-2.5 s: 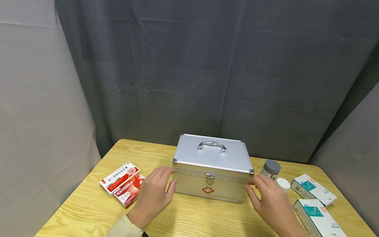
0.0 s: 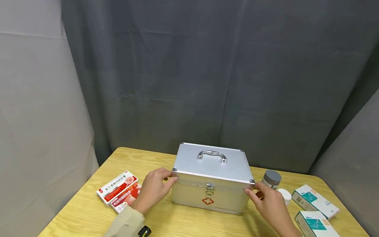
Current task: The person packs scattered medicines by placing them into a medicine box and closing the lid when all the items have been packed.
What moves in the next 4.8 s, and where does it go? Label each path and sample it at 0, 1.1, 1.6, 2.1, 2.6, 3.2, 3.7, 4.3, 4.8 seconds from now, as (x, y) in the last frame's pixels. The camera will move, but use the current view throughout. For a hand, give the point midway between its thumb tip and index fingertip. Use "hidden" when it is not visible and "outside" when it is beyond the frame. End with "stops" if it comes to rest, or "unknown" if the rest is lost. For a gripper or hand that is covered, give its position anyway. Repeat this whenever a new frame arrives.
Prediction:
left hand: (181, 177) (182, 178) (182, 178) (181, 177) (181, 175) (182, 171) (183, 167) (182, 163) (183, 161)
right hand: (251, 189) (252, 189) (251, 189) (251, 189) (252, 189) (253, 185) (254, 181) (254, 176) (255, 172)

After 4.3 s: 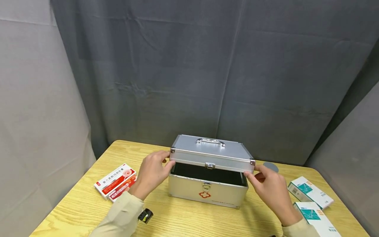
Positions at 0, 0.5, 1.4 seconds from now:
left hand: (180, 157) (180, 155) (180, 147)
right hand: (251, 170) (252, 166) (253, 160)

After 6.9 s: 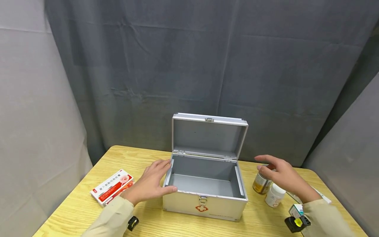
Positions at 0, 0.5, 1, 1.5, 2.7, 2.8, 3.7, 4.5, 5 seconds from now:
right hand: (258, 162) (266, 165) (272, 167) (272, 168) (267, 168) stops

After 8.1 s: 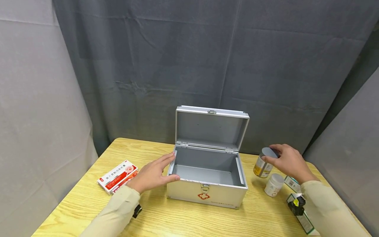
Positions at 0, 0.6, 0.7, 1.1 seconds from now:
gray-capped bottle with yellow label: (265, 163) (257, 158) (255, 157) (250, 154)
right hand: (268, 152) (261, 148) (259, 147) (253, 144)

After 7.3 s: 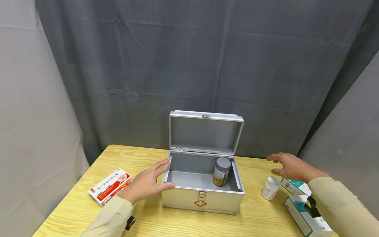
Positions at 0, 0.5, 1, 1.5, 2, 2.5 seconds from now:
right hand: (271, 166) (274, 173) (274, 178) stops

